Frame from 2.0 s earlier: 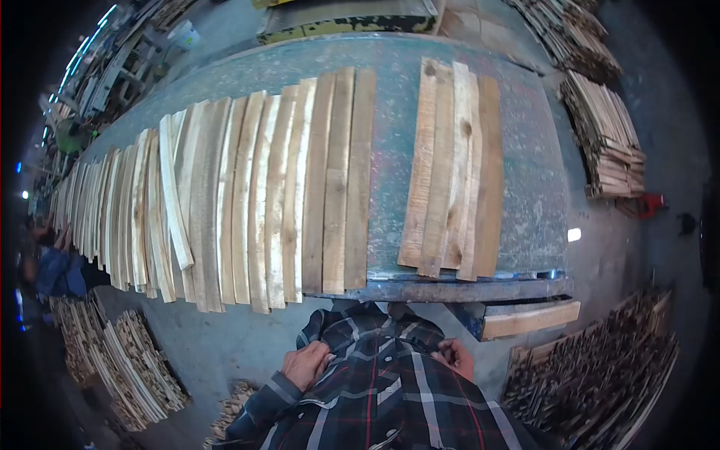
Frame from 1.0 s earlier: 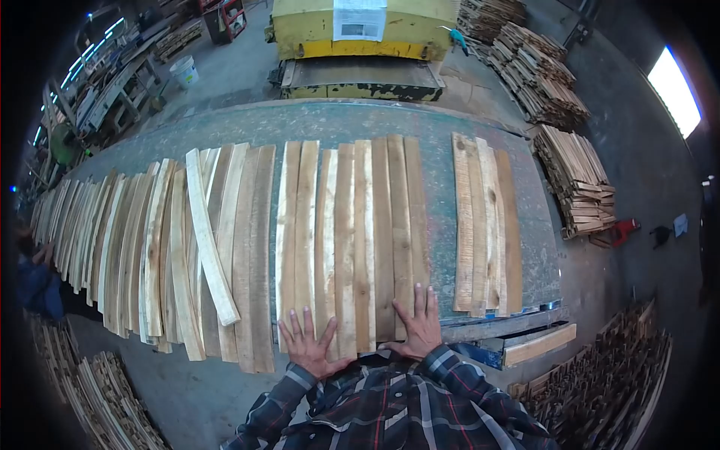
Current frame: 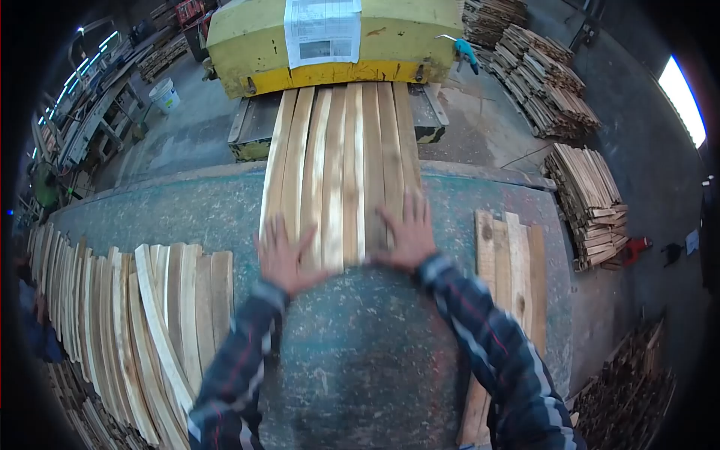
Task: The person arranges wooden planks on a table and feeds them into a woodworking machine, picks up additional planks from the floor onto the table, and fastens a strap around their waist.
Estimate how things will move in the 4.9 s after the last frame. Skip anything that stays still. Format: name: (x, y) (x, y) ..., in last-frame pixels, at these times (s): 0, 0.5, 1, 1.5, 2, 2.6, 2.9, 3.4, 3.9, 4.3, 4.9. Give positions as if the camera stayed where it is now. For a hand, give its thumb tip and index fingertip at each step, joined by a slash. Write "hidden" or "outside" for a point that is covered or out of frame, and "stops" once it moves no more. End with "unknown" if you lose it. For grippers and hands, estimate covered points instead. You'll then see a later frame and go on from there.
bunch of wooden planks: (341, 171) (337, 121) (326, 109) (309, 97) (309, 97) (309, 97) hidden hidden hidden hidden hidden
bunch of knotty wooden planks: (509, 304) (509, 304) (509, 304) (502, 328) (357, 336) (289, 372) (284, 367) (258, 381) (256, 377) (237, 285) (252, 138)
pale white wooden plank: (158, 332) (158, 332) (158, 332) (158, 332) (175, 325) (132, 321) (132, 327) stops
left hand: (330, 272)/(312, 225) (296, 189)/(296, 166) (229, 381)/(218, 361) (236, 421)/(210, 403) (236, 427)/(210, 409) (136, 418)/(116, 404) outside outside/(246, 446) outside/(250, 432) (257, 398)/(236, 355) (247, 189)/(240, 160)
right hand: (368, 255)/(382, 203) (401, 211)/(420, 186) (394, 129)/(398, 118) (523, 345)/(548, 333) (355, 373)/(410, 342) outside/(344, 429) outside/(349, 435) outside/(344, 436) outside/(330, 434) (287, 395)/(317, 347) (270, 185)/(305, 137)

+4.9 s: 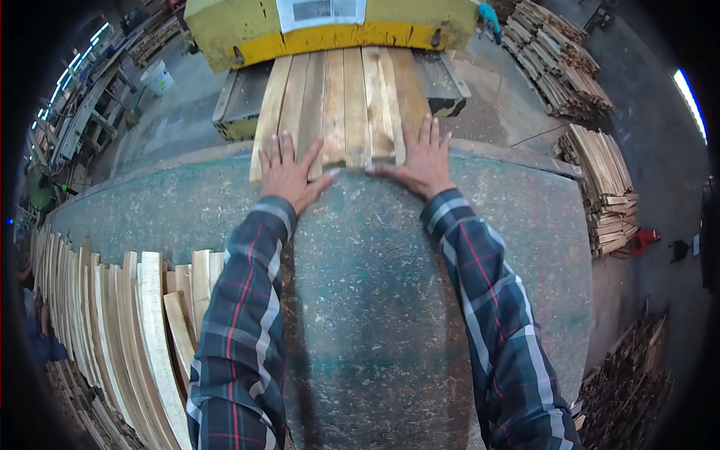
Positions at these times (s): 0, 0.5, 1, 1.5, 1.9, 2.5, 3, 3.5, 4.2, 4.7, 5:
bunch of knotty wooden planks: (349, 110) (335, 95) (206, 141) (206, 141) (206, 141) (206, 141) hidden hidden hidden hidden hidden
pale white wooden plank: (160, 349) (160, 349) (160, 349) (160, 349) (173, 343) (308, 356) (275, 364) (322, 390) (266, 426) (259, 433) (259, 433)
light tan wooden plank: (180, 332) (189, 356) (197, 377) (236, 385) (314, 379) (361, 384) (398, 368) (397, 365) (344, 366) (369, 354) (369, 354)
greyish wooden plank: hidden hidden hidden hidden hidden hidden hidden hidden (99, 293) (114, 335) (114, 335)
left hand: (333, 175)/(319, 137) (323, 133)/(310, 105) (199, 422)/(168, 406) outside (210, 443)/(172, 431) outside/(291, 445) outside/(261, 449) outside/(295, 437) (122, 419)/(103, 410) outside outside
right hand: (370, 171)/(407, 115) (360, 129)/(384, 85) (334, 420)/(336, 388) outside outside/(316, 449) outside outside outside/(377, 445) outside outside outside

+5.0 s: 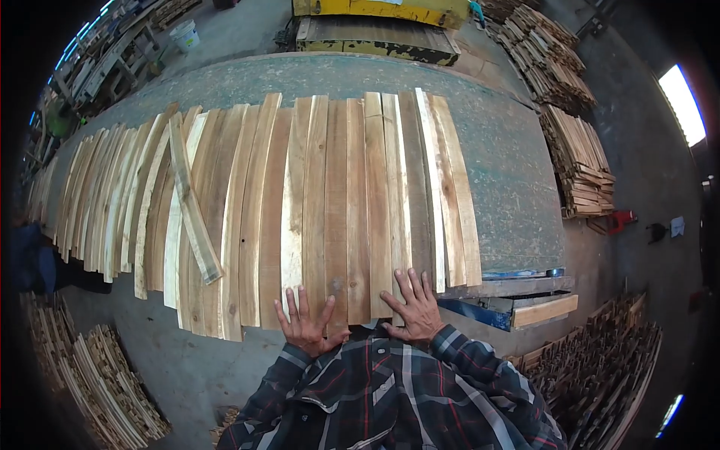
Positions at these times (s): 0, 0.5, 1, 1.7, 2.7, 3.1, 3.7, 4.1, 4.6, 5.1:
pale white wooden plank: (433, 186) (439, 179) (433, 149) (416, 64) (405, 45) (418, 68) (465, 104) (477, 140) (401, 145) (382, 161)
bunch of wooden planks: (354, 208) (358, 160) (356, 148) (363, 56) (356, 25) (350, 20) (344, 23) (330, 23) (330, 23) hidden
bunch of wooden planks: (227, 219) (227, 219) (227, 219) (227, 219) (227, 219) (227, 219) (227, 219) (227, 219) (227, 219) (266, 225)
left hand: (349, 331)/(332, 296) (338, 254)/(314, 219) (350, 263)/(321, 213) (350, 117)/(330, 86) (342, 43)/(332, 33) (404, 80)/(411, 66) (388, 57)/(392, 50) (295, 101)/(297, 81) (168, 333)/(169, 339) (173, 300)/(169, 295)
right hand: (384, 326)/(382, 293) (396, 253)/(410, 222) (400, 256)/(417, 214) (389, 112)/(398, 90) (376, 54)/(390, 34) (422, 104)/(433, 79) (465, 156)/(484, 132) (473, 210)/(484, 197) (410, 241)/(425, 207) (364, 254)/(396, 217)

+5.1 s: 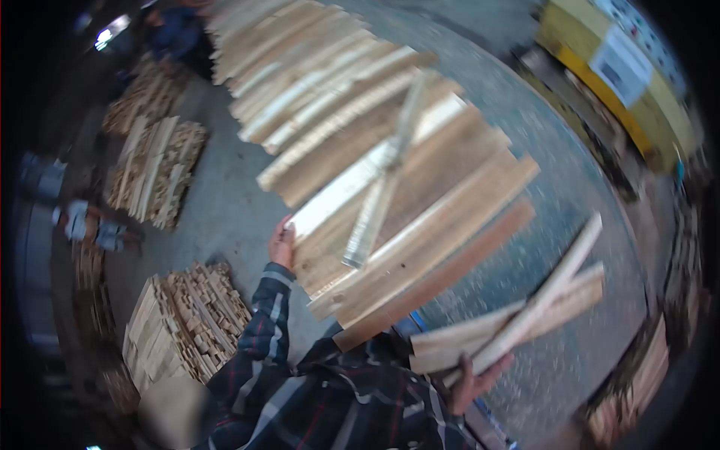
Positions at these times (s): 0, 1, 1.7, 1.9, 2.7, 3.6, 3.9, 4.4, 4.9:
pale white wooden plank: (540, 301) (524, 361) (538, 326) (534, 296) (516, 306) (575, 242) (597, 180) (606, 127) (598, 116)
light tan wooden plank: (512, 328) (512, 328) (513, 318) (506, 292) (502, 293) (548, 241) (575, 180) (594, 124) (588, 113)
greyish wooden plank: (388, 169) (406, 160) (284, 87) stops
bunch of wooden planks: (411, 225) (417, 252) (426, 230) (435, 228) (432, 208) (482, 170) (513, 124) (545, 85) (541, 84)
left hand: (291, 225)/(290, 216) (409, 215)/(385, 184) (349, 221)/(334, 200) (368, 207)/(350, 190) (361, 306)/(391, 275) (385, 246)/(418, 207) (442, 189)/(468, 151) (515, 104)/(522, 81) (517, 85)/(523, 66)
right hand: (466, 359)/(508, 353) (446, 387)/(493, 394) (474, 359)/(500, 358) (473, 336)/(500, 332) (388, 338)/(439, 334) (444, 306)/(496, 285) (503, 243)/(546, 218) (563, 154)/(585, 154) (562, 144)/(588, 138)

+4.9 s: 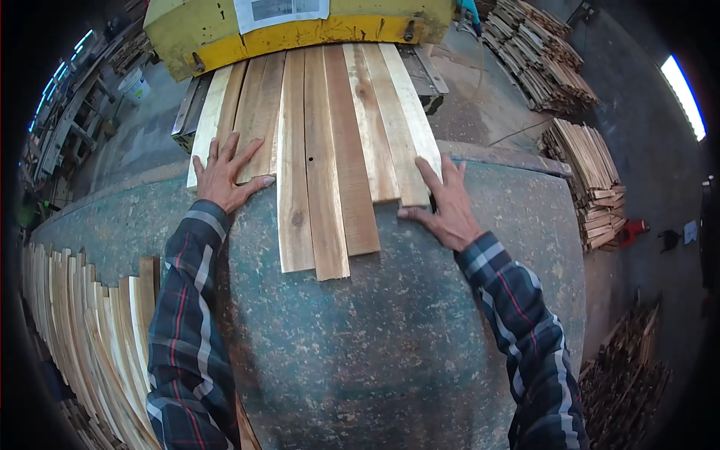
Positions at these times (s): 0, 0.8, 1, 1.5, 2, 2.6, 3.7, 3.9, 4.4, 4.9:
pale white wooden plank: (414, 112) (361, 70) (361, 70) hidden hidden hidden hidden hidden hidden hidden
light tan wooden plank: (394, 118) (342, 74) (342, 74) hidden hidden hidden hidden hidden hidden hidden
greyish wooden plank: (135, 405) (135, 405) (135, 405) (135, 405) (135, 405) (188, 432) (259, 446) (262, 444) outside (280, 421)
bunch of wooden planks: (298, 146) (266, 116) (263, 111) (222, 109) (129, 161) (129, 161) hidden hidden hidden hidden
bunch of wooden planks: (183, 349) (183, 349) (183, 349) (183, 349) (211, 383) outside outside outside outside (166, 435)
left hand: (273, 183)/(257, 141) (246, 141)/(246, 110) (229, 333)/(218, 288) (198, 441)/(170, 423) (195, 442)/(167, 427) outside outside outside outside/(145, 445) outside/(150, 424)
right hand: (398, 216)/(420, 158) (305, 140)/(329, 90) (250, 222)/(251, 169) (249, 158)/(245, 122) (226, 448)/(212, 418) outside outside outside outside outside

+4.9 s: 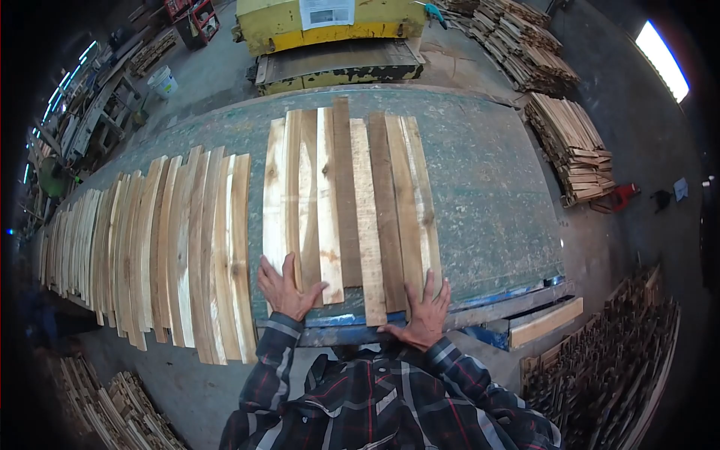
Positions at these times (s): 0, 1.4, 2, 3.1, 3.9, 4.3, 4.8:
bunch of wooden planks: (350, 208) (319, 69) (282, 55) (282, 55) (282, 55) hidden hidden
bunch of wooden planks: (200, 253) (200, 253) (208, 234) (262, 226) (285, 195) (284, 196) (278, 178)
left hand: (324, 285)/(289, 254) (306, 88)/(304, 77) (181, 206)/(170, 190) (209, 252)/(193, 256) (310, 311)/(303, 274) (302, 315)/(296, 277) (289, 288)/(282, 244)
right hand: (381, 328)/(407, 280) (345, 75)/(351, 65) (401, 161)/(411, 139) (304, 284)/(314, 253) (315, 308)/(344, 256) (307, 310)/(328, 254) (300, 287)/(321, 228)

